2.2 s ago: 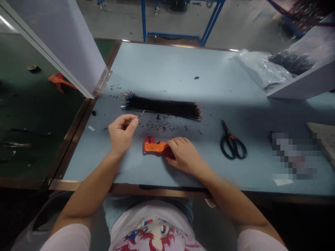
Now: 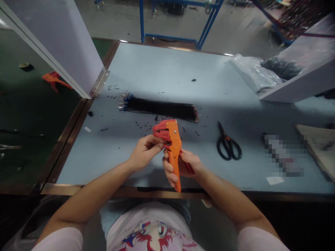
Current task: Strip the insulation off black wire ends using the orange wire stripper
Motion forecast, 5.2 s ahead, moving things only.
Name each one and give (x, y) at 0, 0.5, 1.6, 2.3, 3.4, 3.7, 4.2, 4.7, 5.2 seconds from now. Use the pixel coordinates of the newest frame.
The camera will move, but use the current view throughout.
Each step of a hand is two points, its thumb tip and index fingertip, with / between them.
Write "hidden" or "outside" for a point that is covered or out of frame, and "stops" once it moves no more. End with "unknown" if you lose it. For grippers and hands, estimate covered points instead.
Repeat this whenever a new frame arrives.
orange wire stripper: (173, 145) (174, 147) (173, 138) (173, 141) (172, 141) (172, 141) (173, 140) (174, 141) (181, 134)
short black wire: (160, 144) (160, 144) (145, 126) (148, 130) (148, 131) (149, 131) (149, 132) (148, 133) (142, 125)
left hand: (166, 145)/(167, 144) (166, 146)/(167, 143) (144, 127)/(145, 127) (148, 132)/(150, 131) (148, 133)/(150, 133) (149, 133)/(150, 133) (149, 133)/(150, 134) (148, 133)/(150, 134) (143, 127)/(144, 126)
right hand: (182, 155)/(167, 157) (181, 156)/(169, 159) (177, 151)/(165, 146) (177, 154)/(166, 154) (176, 153)/(167, 153) (176, 154)/(166, 153) (176, 152)/(169, 155) (179, 148)/(172, 152) (186, 147)/(171, 145)

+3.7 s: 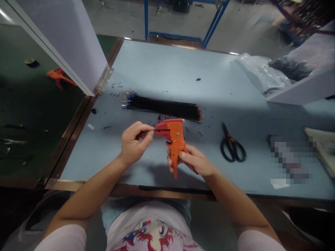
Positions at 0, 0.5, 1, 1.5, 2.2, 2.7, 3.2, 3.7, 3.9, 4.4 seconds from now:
orange wire stripper: (176, 141) (177, 140) (178, 141) (186, 134) (175, 142) (176, 142) (177, 142) (178, 142) (179, 140) (179, 137)
short black wire: (152, 130) (152, 131) (151, 132) (146, 124) (152, 131) (151, 134) (152, 133) (152, 134) (152, 134) (145, 125)
left hand: (152, 132)/(154, 132) (152, 132)/(154, 133) (151, 132)/(153, 133) (147, 126)/(148, 124) (152, 133)/(155, 132) (151, 135)/(152, 138) (151, 135)/(154, 137) (152, 137)/(154, 140) (151, 136)/(153, 138) (145, 128)/(147, 127)
right hand: (180, 154)/(170, 153) (180, 152)/(172, 154) (183, 148)/(176, 152) (191, 148)/(174, 144) (181, 155)/(168, 153) (180, 155)/(169, 155) (181, 154)/(172, 157) (182, 151)/(178, 159) (186, 148)/(178, 155) (183, 149)/(172, 147)

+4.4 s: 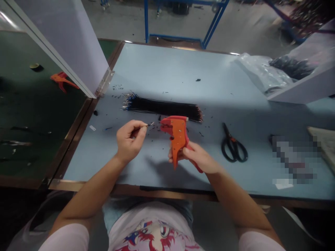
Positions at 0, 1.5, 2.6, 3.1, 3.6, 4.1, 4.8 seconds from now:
orange wire stripper: (178, 137) (177, 143) (179, 143) (194, 131) (180, 133) (164, 147) (167, 149)
short black wire: (146, 125) (152, 133) (152, 134) (143, 127) (158, 139) (156, 137) (167, 144)
left hand: (145, 129)/(147, 128) (152, 134)/(154, 136) (152, 137)/(154, 139) (143, 128)/(145, 130) (158, 140)/(160, 140) (154, 139)/(159, 137) (165, 147)/(166, 147)
right hand: (183, 149)/(172, 148) (180, 155)/(172, 156) (182, 151)/(177, 157) (202, 135)/(189, 141) (177, 156)/(173, 144) (164, 155)/(167, 144) (179, 146)/(176, 149)

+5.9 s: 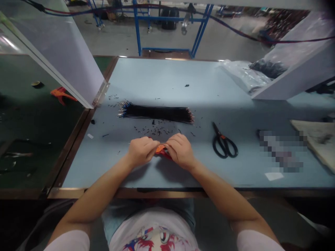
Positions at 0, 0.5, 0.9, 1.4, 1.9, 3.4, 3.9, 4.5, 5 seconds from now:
orange wire stripper: (161, 149) (161, 149) (157, 149) (170, 129) (167, 131) (157, 141) (157, 142) (155, 146) (155, 147)
short black wire: (159, 144) (125, 118) (124, 119) (131, 120) (139, 124) (106, 117) (112, 116) hidden hidden
left hand: (155, 146)/(158, 146) (126, 118)/(126, 119) (126, 118)/(126, 120) (133, 123)/(133, 122) (140, 126)/(141, 125) (109, 119)/(109, 117) (114, 118)/(114, 118) (108, 133)/(110, 137) unknown
right hand: (167, 144)/(166, 147) (163, 157)/(165, 146) (163, 157)/(163, 147) (177, 135)/(169, 136) (177, 148)/(164, 134) (173, 153)/(161, 141) (173, 154)/(159, 141) (161, 152)/(156, 147) (161, 152)/(157, 147)

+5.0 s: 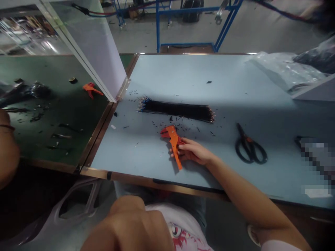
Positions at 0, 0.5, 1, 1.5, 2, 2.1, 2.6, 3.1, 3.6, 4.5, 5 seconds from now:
orange wire stripper: (174, 142) (174, 142) (181, 132) (183, 134) (185, 135) (184, 136) (185, 140) (185, 140) (185, 141) (188, 133) (203, 122)
short black wire: hidden hidden (159, 118) (166, 126) (170, 134) (172, 135) (172, 139) (172, 139) (172, 140) (166, 127) (150, 115)
right hand: (179, 148)/(174, 143) (179, 148)/(174, 142) (188, 142)/(179, 133) (188, 146)/(177, 137) (192, 144)/(179, 139) (192, 146)/(179, 141) (192, 150)/(178, 147) (191, 150)/(179, 148) (192, 151)/(180, 152) (187, 144)/(186, 142) (193, 135)/(194, 127)

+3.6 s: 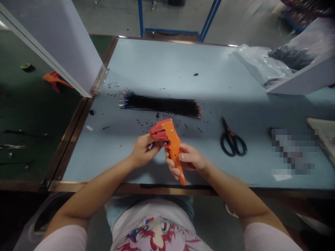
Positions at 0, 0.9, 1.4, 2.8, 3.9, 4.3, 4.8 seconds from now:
orange wire stripper: (172, 144) (175, 132) (190, 120) (58, 163) (29, 189) (31, 197) (104, 150)
short black wire: (159, 142) (151, 128) (132, 114) hidden hidden hidden hidden
left hand: (161, 143)/(165, 142) (152, 131)/(154, 129) (131, 115)/(132, 113) (75, 157)/(74, 152) (49, 179)/(53, 172) (52, 190)/(51, 185) (114, 149)/(114, 145)
right hand: (180, 156)/(167, 155) (174, 145)/(173, 142) (181, 135)/(182, 125) (159, 192)/(145, 169) (100, 188)/(94, 166) (145, 140)/(148, 121) (168, 144)/(164, 129)

